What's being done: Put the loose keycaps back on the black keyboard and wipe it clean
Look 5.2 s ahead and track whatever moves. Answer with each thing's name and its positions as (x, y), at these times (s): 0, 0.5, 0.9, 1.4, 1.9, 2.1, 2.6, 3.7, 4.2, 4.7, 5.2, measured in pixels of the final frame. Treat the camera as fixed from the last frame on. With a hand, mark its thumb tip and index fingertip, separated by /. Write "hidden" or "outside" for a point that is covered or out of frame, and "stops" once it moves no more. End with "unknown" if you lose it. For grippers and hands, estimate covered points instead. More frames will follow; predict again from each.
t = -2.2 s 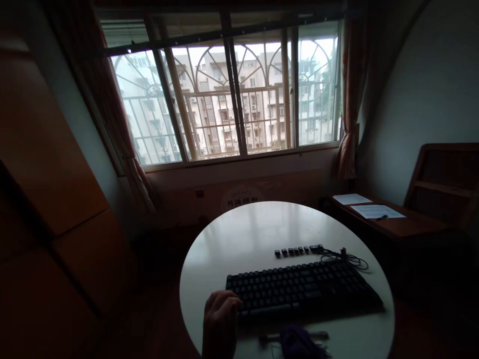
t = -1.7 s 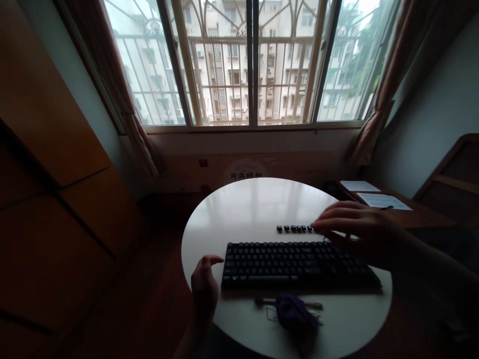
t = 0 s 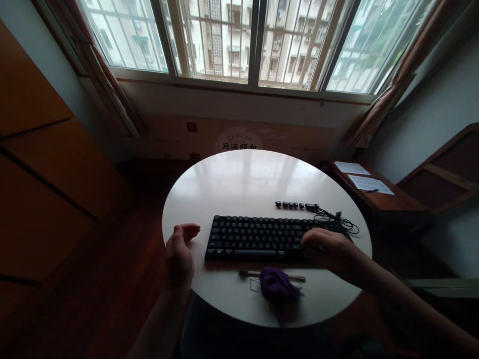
small black keycap: (302, 246) (286, 253) (280, 253) (280, 253) hidden hidden hidden hidden hidden hidden hidden
small black keycap: (278, 204) (278, 204) (278, 204) (278, 204) (278, 204) (278, 204) (275, 202) (297, 251) hidden hidden hidden
left hand: (176, 227)/(194, 228) (177, 226)/(195, 228) (177, 227)/(196, 229) (193, 229)/(203, 232) (221, 237)/(221, 227) (234, 241)/(233, 222) (247, 241)/(244, 218) (247, 239)/(243, 217) (247, 239)/(243, 217) (274, 246)/(274, 221) (296, 239)/(298, 218)
right hand: (308, 251)/(305, 247) (296, 256)/(285, 250) (299, 258)/(280, 247) (317, 263)/(293, 246) (303, 245)/(289, 244) (295, 213)/(285, 210) (278, 206)/(274, 202) (303, 257)/(296, 253) (310, 264)/(294, 253) (315, 229)/(306, 215) (290, 185)/(285, 185)

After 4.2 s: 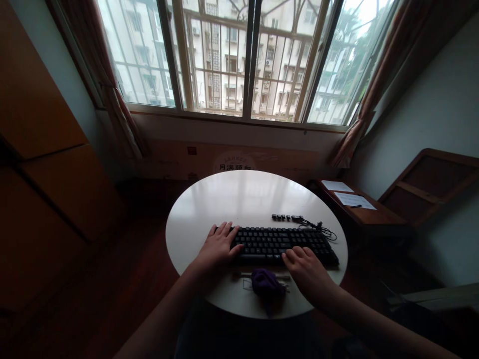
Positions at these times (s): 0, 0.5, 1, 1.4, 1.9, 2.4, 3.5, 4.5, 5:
small black keycap: (274, 216) (274, 216) (274, 216) (274, 216) (272, 214) (292, 229) (292, 246) hidden hidden
left hand: (242, 246)/(239, 227) (264, 249)/(264, 230) (283, 245)/(285, 227) (279, 246)/(282, 230) (280, 247)/(283, 231) (278, 263)/(284, 234) (267, 265)/(284, 240) stops
right hand: (295, 266)/(282, 258) (298, 235)/(291, 224) (277, 200)/(274, 200) (274, 214)/(271, 212) (274, 216)/(272, 214) (294, 233)/(292, 231) (295, 256)/(290, 253) stops

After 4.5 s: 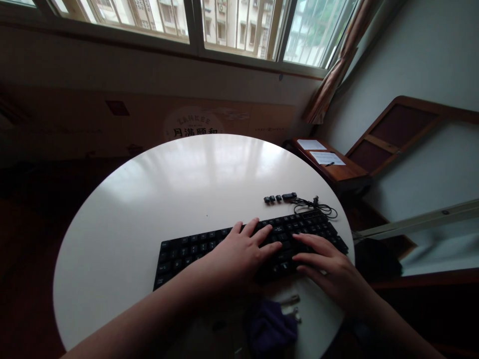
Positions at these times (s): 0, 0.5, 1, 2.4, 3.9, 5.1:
small black keycap: (267, 199) (267, 199) (267, 199) (267, 199) (297, 237) (297, 241)
left hand: (269, 293)/(283, 246) (264, 293)/(283, 246) (266, 293)/(283, 246) (294, 302)/(295, 260) (290, 298)/(297, 261) (289, 297)/(296, 262)
right hand: (302, 265)/(294, 260) (301, 264)/(294, 259) (299, 265)/(292, 261) (268, 203)/(264, 196) (310, 260)/(303, 258) (307, 259)/(301, 261)

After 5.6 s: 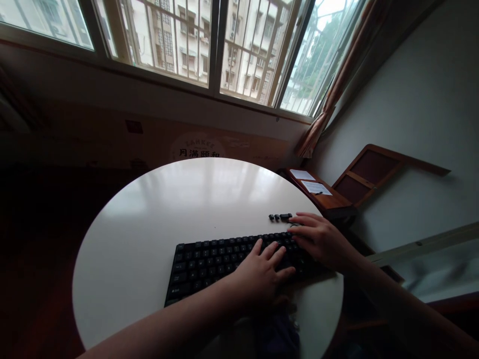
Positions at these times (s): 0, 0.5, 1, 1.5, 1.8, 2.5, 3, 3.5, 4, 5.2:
small black keycap: (272, 217) (272, 217) (282, 217) (307, 252) (303, 259) (305, 263) hidden hidden hidden hidden
small black keycap: (277, 217) (277, 217) (277, 217) (277, 217) (277, 217) (277, 217) (277, 217) (277, 217) (277, 217) (307, 248)
left hand: (293, 305)/(296, 272) (297, 306)/(297, 271) (297, 303)/(298, 269) (303, 301)/(305, 270) (301, 303)/(304, 269) (301, 302)/(305, 269) (300, 303)/(304, 268) (302, 302)/(304, 268) (304, 304)/(302, 269) (302, 306)/(303, 267)
right hand: (296, 236)/(287, 232) (273, 219)/(267, 212) (286, 222)/(281, 219) (315, 267)/(307, 265) (310, 270)/(303, 268) (309, 270)/(306, 271) (313, 283)/(303, 265) (312, 272)/(308, 272) (283, 218)/(277, 210) (317, 268)/(310, 264)

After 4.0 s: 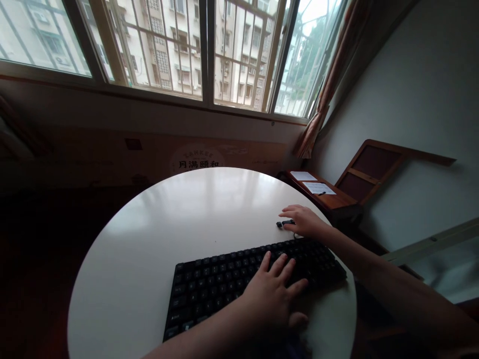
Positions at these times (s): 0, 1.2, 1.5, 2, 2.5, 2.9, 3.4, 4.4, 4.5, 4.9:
small black keycap: (279, 224) (313, 256) (311, 258) (312, 260) (312, 258) hidden hidden hidden hidden hidden
wide black keycap: (287, 222) (287, 222) (287, 222) (287, 222) (287, 222) (287, 222) (282, 217) (329, 271) stops
right hand: (285, 225)/(279, 216) (325, 277)/(318, 273) (325, 276)/(317, 276) (326, 278)/(319, 278) (320, 272)/(313, 270) (291, 225)/(286, 217) (282, 219)/(280, 216) (332, 276)/(323, 272) stops

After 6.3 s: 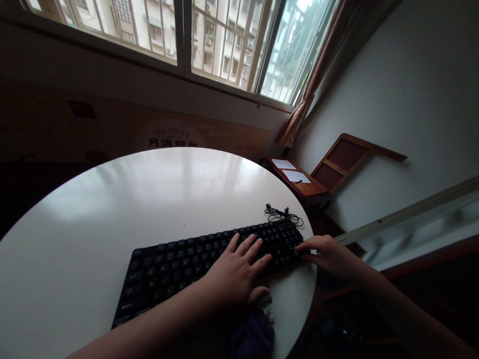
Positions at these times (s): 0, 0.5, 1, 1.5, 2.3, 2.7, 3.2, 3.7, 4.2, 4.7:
small black keycap: (268, 206) (268, 206) (268, 206) (268, 206) (268, 206) (269, 202) (304, 240) (304, 248) stops
right hand: (303, 256)/(295, 251) (300, 256)/(290, 255) (311, 275)/(303, 254) (305, 265)/(295, 257) (275, 204)/(268, 203) (272, 204)/(267, 203) (310, 245)/(305, 243) (313, 251)/(302, 250) (314, 254)/(304, 250) (314, 252)/(303, 254)

